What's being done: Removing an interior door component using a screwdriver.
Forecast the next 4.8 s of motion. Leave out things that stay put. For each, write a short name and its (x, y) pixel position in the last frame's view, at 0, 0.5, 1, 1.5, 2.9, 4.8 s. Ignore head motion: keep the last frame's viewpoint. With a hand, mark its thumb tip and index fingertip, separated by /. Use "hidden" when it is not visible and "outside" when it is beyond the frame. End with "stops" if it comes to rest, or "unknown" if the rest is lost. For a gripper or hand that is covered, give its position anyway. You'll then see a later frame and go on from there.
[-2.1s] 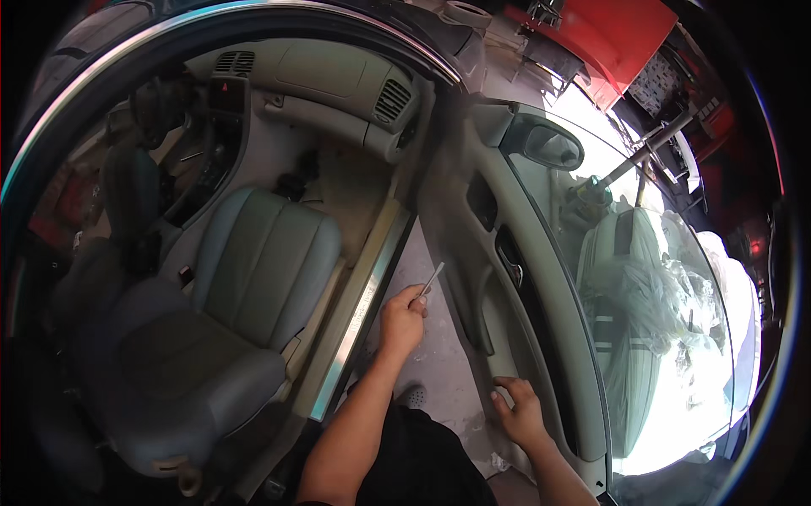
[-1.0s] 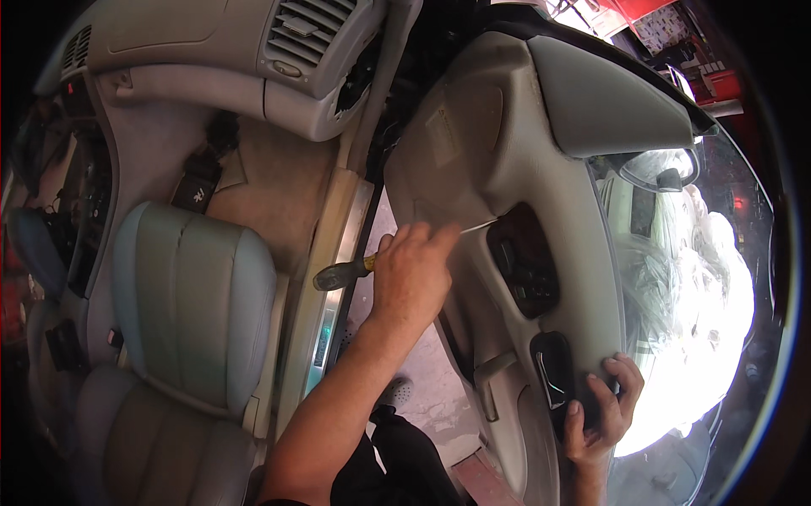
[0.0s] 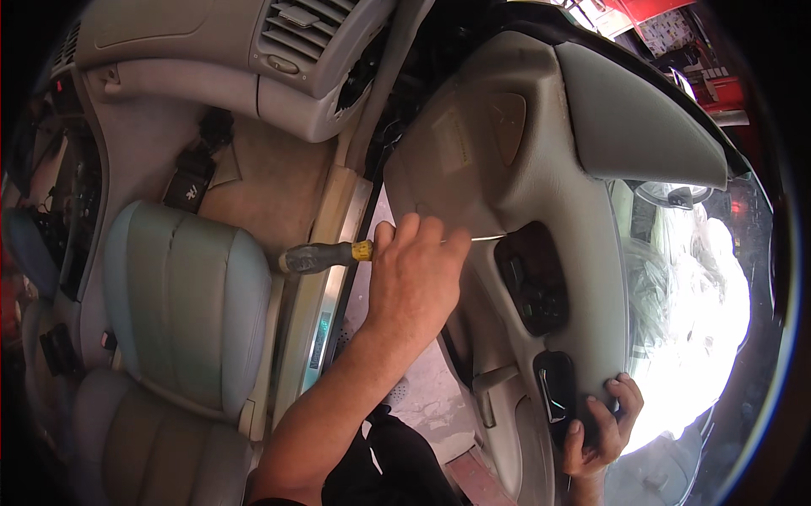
screwdriver with gray and yellow handle: (390, 249) (396, 213) (400, 200) (414, 203) (417, 204) (407, 276)
car door with gray interior panel: (539, 310) (538, 310) (528, 315) (517, 304) (514, 287) (513, 291)
left hand: (432, 258)/(457, 234) (431, 237)/(454, 228) (435, 227)/(461, 221) (443, 235)/(469, 223) (496, 237)/(475, 238) (483, 261)/(465, 271)
right hand: (576, 423)/(591, 403) (577, 424)/(593, 402) (565, 311)/(546, 264) (562, 217)/(524, 190) (552, 222)/(528, 202) (551, 218)/(534, 208)

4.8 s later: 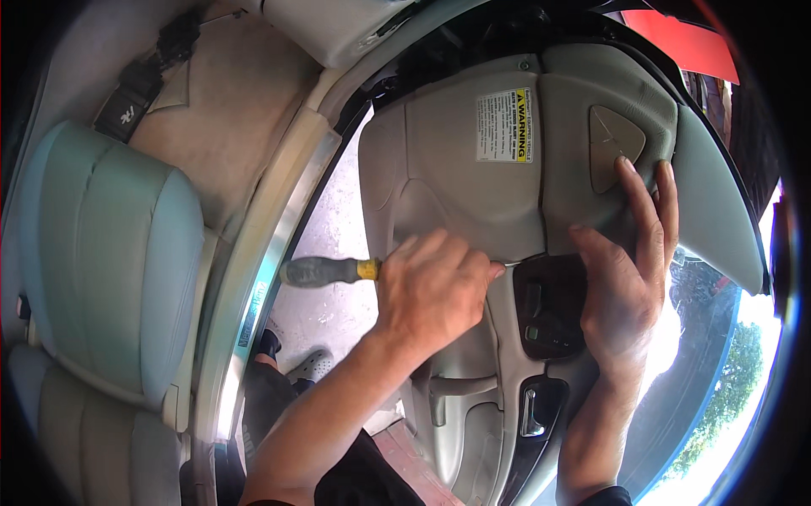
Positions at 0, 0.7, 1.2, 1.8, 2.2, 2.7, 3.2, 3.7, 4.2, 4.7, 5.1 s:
screwdriver with gray and yellow handle: (395, 268) (398, 254) (401, 303) (422, 304) (414, 249) (422, 219) (427, 205) (396, 328) (437, 405) (452, 413) (480, 422)
left hand: (492, 268)/(472, 277) (495, 262)/(471, 267) (499, 274)/(475, 288) (529, 271)/(504, 267) (521, 258)/(502, 249) (518, 255)/(499, 248) (522, 246)/(496, 244) (474, 300)/(472, 285) (508, 386)/(513, 373) (515, 391)/(523, 366) (525, 391)/(523, 387)
right hand: (594, 249)/(587, 236) (594, 240)/(588, 229) (594, 241)/(587, 230) (590, 249)/(584, 231) (593, 245)/(584, 231) (594, 245)/(590, 235) (597, 244)/(596, 236) (598, 238)/(590, 227) (603, 235)/(589, 224) stops

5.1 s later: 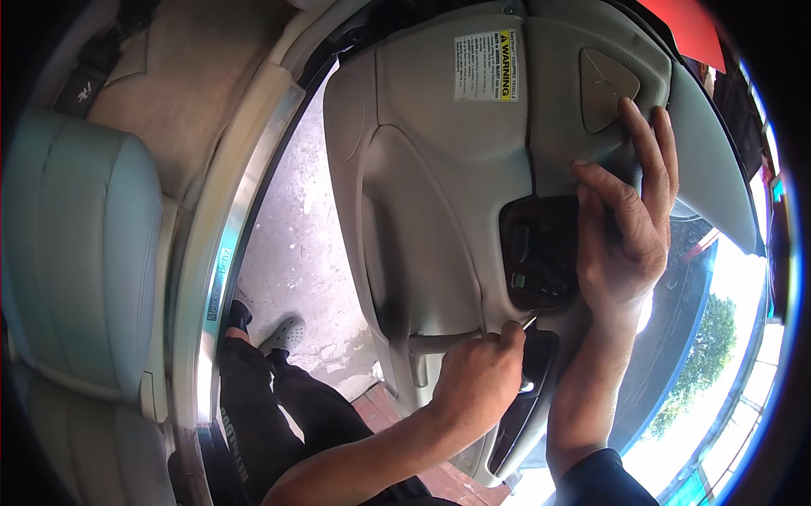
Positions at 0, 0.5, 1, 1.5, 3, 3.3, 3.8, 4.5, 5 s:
screwdriver with gray and yellow handle: (466, 382) (455, 395) (485, 400) (478, 383) hidden hidden (332, 409) (463, 358) (446, 349)
car door with gray interior panel: (528, 271) (529, 270) (533, 268) (541, 268) (541, 268) (529, 422) (446, 258) (467, 222) (496, 220)
left hand: (510, 347)/(508, 343) (524, 330)/(508, 339) (528, 336)/(519, 345) (522, 324)/(513, 331) (229, 322)/(217, 313) (258, 363)/(259, 336) (361, 376)/(350, 375) (503, 315)/(501, 298) (514, 307)/(509, 302)
right hand: (595, 181)/(583, 170) (601, 186)/(584, 173) (610, 198)/(585, 172) (568, 424)/(605, 412) (574, 504)/(569, 488) (528, 420)/(525, 407) (505, 391)/(502, 381) (523, 427)/(515, 421) (519, 424)/(508, 421)

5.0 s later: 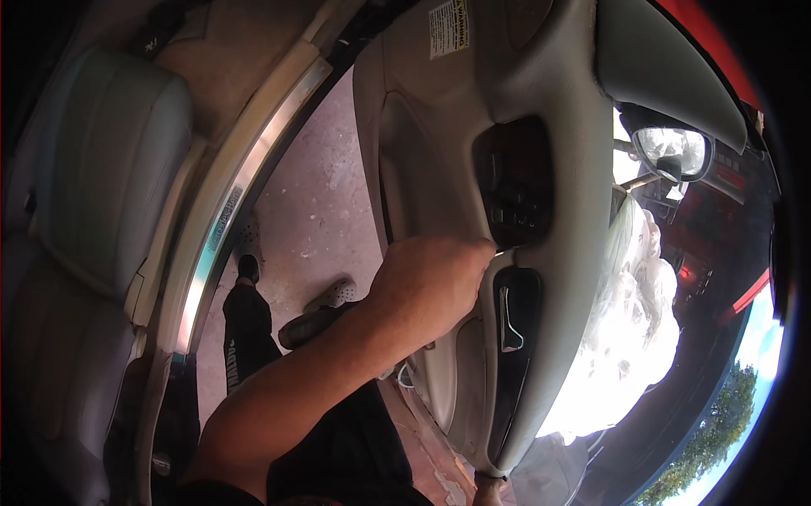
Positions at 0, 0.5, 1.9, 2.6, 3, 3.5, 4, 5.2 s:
screwdriver with gray and yellow handle: (393, 296) (428, 318) (476, 343) (474, 347) (466, 355) (479, 346) (487, 340) (462, 350)
car door with gray interior panel: (520, 228) (531, 233) (546, 228) (548, 224) (552, 222) (526, 222) (528, 223) (541, 220)
left hand: (479, 265)/(476, 261) (491, 267)/(482, 273) (509, 278)/(509, 270) (509, 278)/(506, 272) (509, 264)/(503, 270) (510, 275)/(510, 272) (514, 276)/(513, 272) (531, 259)/(521, 270)
right hand: (502, 451)/(492, 446) (501, 456)/(490, 453) (500, 456)/(488, 455) (500, 455)/(487, 456) (500, 457)/(486, 458) (464, 472)/(459, 477) (547, 264)/(531, 208) (563, 299)/(580, 253)

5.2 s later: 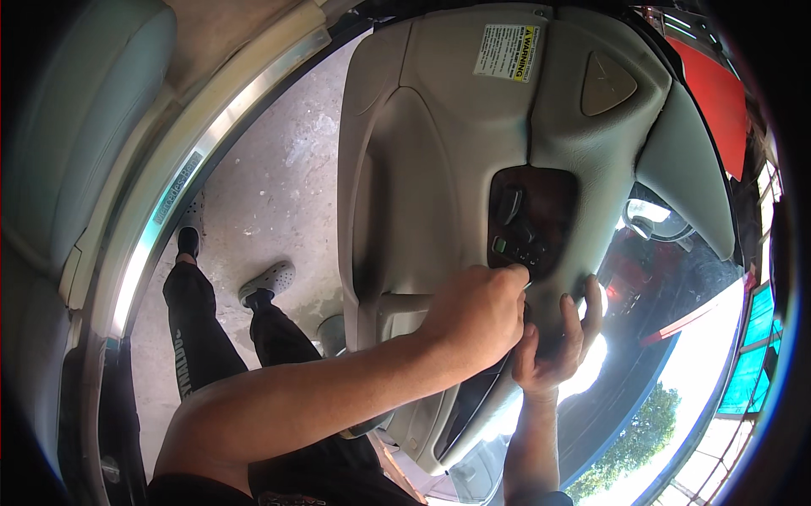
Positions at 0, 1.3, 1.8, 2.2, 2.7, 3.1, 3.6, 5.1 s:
screwdriver with gray and yellow handle: (444, 367) (448, 375) (424, 315) (366, 194) (378, 135) (398, 98) (402, 139) (413, 227)
car door with gray interior panel: (526, 250) (525, 250) (526, 247) (517, 252) (515, 255) (518, 256) (510, 246) (535, 252)
left hand: (518, 289)/(507, 297) (520, 293)/(509, 303) (482, 284)/(489, 270) (442, 190)/(465, 168) (462, 171)/(465, 167) (472, 162)/(468, 159) (472, 187)/(469, 176) (499, 206)/(509, 167)
right hand: (538, 326)/(566, 292) (542, 326)/(565, 294) (543, 329)/(563, 296) (542, 331)/(559, 299) (542, 333)/(558, 303) (532, 323)/(551, 290) (531, 206)/(567, 161) (600, 222)/(617, 189)

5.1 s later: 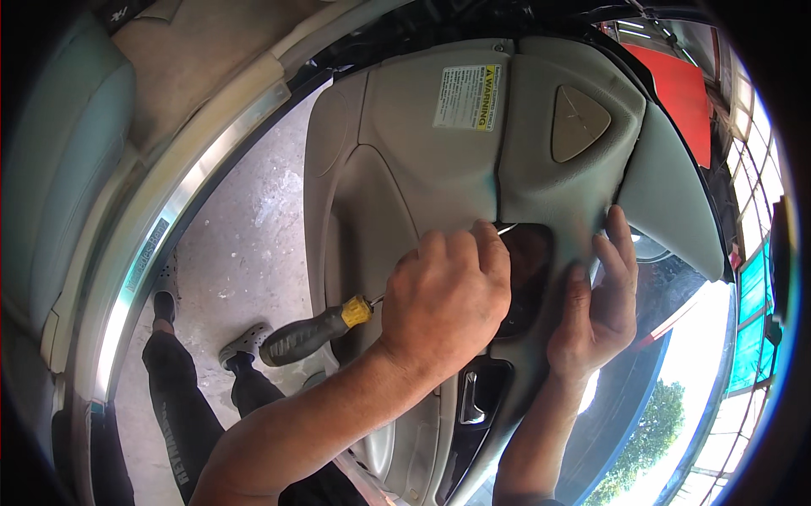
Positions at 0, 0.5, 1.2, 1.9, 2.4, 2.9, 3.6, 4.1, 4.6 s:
screwdriver with gray and yellow handle: (383, 299) (365, 247) (361, 238) (392, 305) (377, 239) (365, 297) (362, 169) (378, 143) (359, 191)
car door with gray interior panel: (513, 306) (505, 308) (502, 303) (528, 306) (512, 316) (499, 303) (495, 301) (495, 304) (489, 306)
left hand: (471, 266)/(478, 224) (468, 245)/(473, 220) (463, 246)/(472, 221) (486, 261)/(491, 229) (488, 249)/(497, 222) (452, 274)/(461, 238) (444, 226)/(454, 219) (464, 225)/(447, 218) (457, 234)/(448, 229)
right hand: (579, 267)/(595, 231) (576, 274)/(591, 236) (580, 273)/(588, 236) (573, 278)/(584, 241) (573, 279)/(583, 241) (574, 281)/(582, 241) (576, 284)/(582, 243) (579, 283)/(583, 243) (535, 280)/(533, 231)

